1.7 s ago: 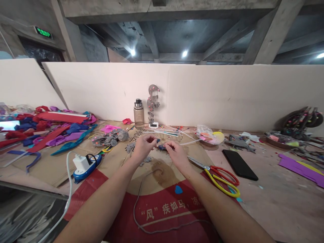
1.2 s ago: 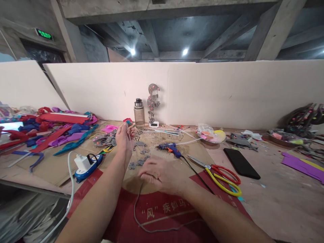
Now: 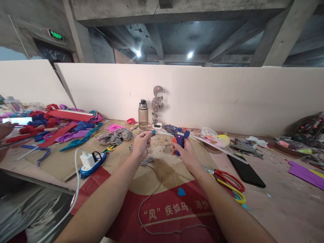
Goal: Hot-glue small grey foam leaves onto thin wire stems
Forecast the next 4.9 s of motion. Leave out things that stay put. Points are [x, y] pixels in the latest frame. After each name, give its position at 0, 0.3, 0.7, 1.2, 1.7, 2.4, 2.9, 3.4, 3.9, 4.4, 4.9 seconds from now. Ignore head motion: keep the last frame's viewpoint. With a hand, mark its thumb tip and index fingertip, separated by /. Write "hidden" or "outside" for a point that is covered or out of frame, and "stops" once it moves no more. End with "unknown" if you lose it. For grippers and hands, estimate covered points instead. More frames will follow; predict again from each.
blue hot glue gun: [178, 135] [174, 136] [171, 137] [171, 138] [172, 137] [172, 138] [178, 137] [168, 149] stops
small teal foam leaf: [153, 133] [154, 133] [154, 133] [155, 133] [155, 133] [155, 133] [154, 131] [161, 137] [165, 140] [165, 142] [166, 143]
left hand: [154, 132]/[152, 135] [155, 132]/[153, 135] [155, 132]/[154, 134] [155, 133]/[155, 134] [155, 133]/[154, 134] [155, 133]/[155, 134] [154, 132]/[153, 134] [160, 137]/[160, 137] [163, 139]/[163, 141] [163, 141]/[163, 144] [165, 142]/[165, 144]
right hand: [174, 143]/[175, 140] [171, 145]/[171, 140] [171, 146]/[169, 143] [170, 146]/[170, 141] [171, 146]/[171, 140] [171, 146]/[170, 140] [174, 144]/[174, 144] [171, 144]/[173, 142] [168, 142]/[169, 143] stops

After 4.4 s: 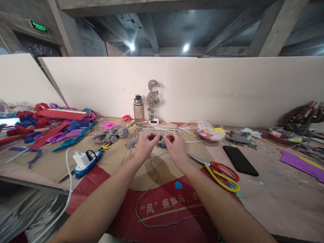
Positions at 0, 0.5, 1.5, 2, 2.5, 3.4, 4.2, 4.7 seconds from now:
blue hot glue gun: [162, 144] [162, 144] [162, 144] [162, 144] [162, 144] [173, 132] [164, 133] [163, 134]
small teal foam leaf: [161, 137] [162, 138] [163, 140] [164, 142] [158, 137] [149, 127] stops
left hand: [159, 137]/[159, 140] [161, 138]/[161, 140] [161, 141]/[162, 143] [164, 142]/[163, 146] [158, 136]/[157, 138] [149, 127]/[148, 130] [150, 129]/[149, 132] [150, 129]/[149, 132]
right hand: [165, 137]/[166, 139] [165, 137]/[164, 139] [167, 140]/[165, 140] [167, 140]/[166, 143] [164, 143]/[160, 143] [175, 143]/[176, 139] [164, 143]/[162, 140] [164, 142]/[163, 139]

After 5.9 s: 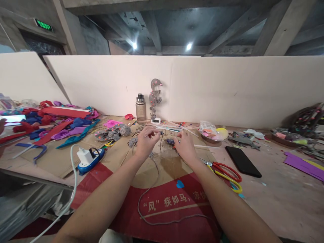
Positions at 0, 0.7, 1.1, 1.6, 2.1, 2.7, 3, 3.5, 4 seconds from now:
small teal foam leaf: [161, 133] [167, 137] [164, 136] [163, 136] [164, 137] [165, 139] [165, 139] [166, 141] [159, 134]
left hand: [159, 133]/[160, 133] [165, 137]/[165, 138] [162, 135]/[162, 137] [163, 135]/[162, 137] [164, 136]/[162, 137] [167, 138]/[165, 139] [166, 138]/[164, 140] [167, 142]/[166, 142] [161, 132]/[158, 135]
right hand: [174, 138]/[176, 137] [170, 136]/[170, 138] [164, 138]/[170, 136] [166, 137]/[167, 139] [167, 137]/[168, 136] [167, 138]/[167, 140] [167, 139]/[167, 142] [168, 140]/[167, 144] [166, 142]/[163, 144]

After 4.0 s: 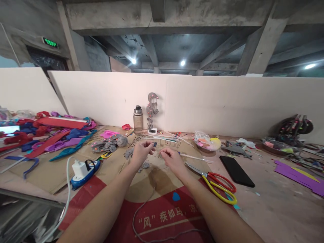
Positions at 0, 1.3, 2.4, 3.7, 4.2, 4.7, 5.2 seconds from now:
blue hot glue gun: hidden [172, 153] [164, 143] stops
small teal foam leaf: [155, 144] [152, 141] [149, 139] stops
long grey yarn strand: [134, 220] [118, 222] [118, 231] [118, 227] stops
left hand: [157, 143]/[154, 146] [153, 140]/[153, 144] [148, 138]/[149, 140] stops
right hand: [162, 153]/[159, 155] [175, 158]/[177, 157] [164, 152]/[162, 149] stops

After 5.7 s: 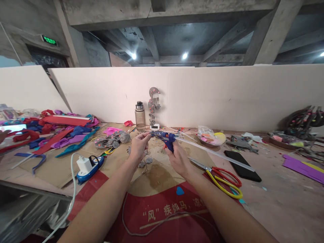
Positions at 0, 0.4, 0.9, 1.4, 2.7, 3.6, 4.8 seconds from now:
blue hot glue gun: [166, 138] [167, 137] [174, 138] [165, 150] stops
small teal foam leaf: [152, 134] [152, 134] [152, 134] [159, 138] [164, 145] [164, 148] [163, 147]
long grey yarn strand: [123, 219] [123, 219] [123, 220] [124, 221] [131, 225] stops
left hand: [153, 134]/[152, 134] [152, 134]/[152, 134] [152, 134]/[152, 134] [157, 140]/[158, 139] [165, 146]/[165, 145] [165, 147]/[164, 148] [162, 149]/[161, 151]
right hand: [167, 147]/[165, 144] [168, 147]/[166, 143] [174, 147]/[172, 149] [164, 143]/[167, 139] [168, 145]/[166, 146] [167, 147]/[166, 148] [165, 148]/[163, 147]

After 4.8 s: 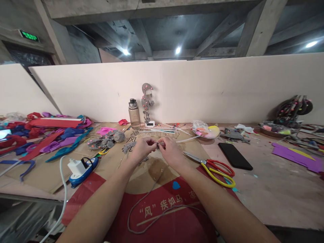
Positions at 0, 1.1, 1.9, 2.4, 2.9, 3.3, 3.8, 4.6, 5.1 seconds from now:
blue hot glue gun: [160, 146] [160, 146] [168, 134] [165, 134] [161, 133] [160, 135] [159, 134] [163, 133] [157, 146]
small teal foam leaf: [157, 144] [110, 127] [143, 129] [141, 129] [143, 129] [143, 130] [142, 130] [140, 128] [150, 133]
long grey yarn strand: [129, 223] [121, 221] stops
left hand: [156, 146]/[156, 147] [107, 124]/[109, 126] [143, 130]/[142, 132] [142, 128]/[141, 132] [144, 130]/[144, 133] [144, 129]/[143, 134] [144, 130]/[143, 133] [141, 128]/[140, 131] [149, 134]/[149, 134]
right hand: [160, 145]/[158, 143] [139, 173]/[140, 186] [169, 145]/[169, 141] unknown

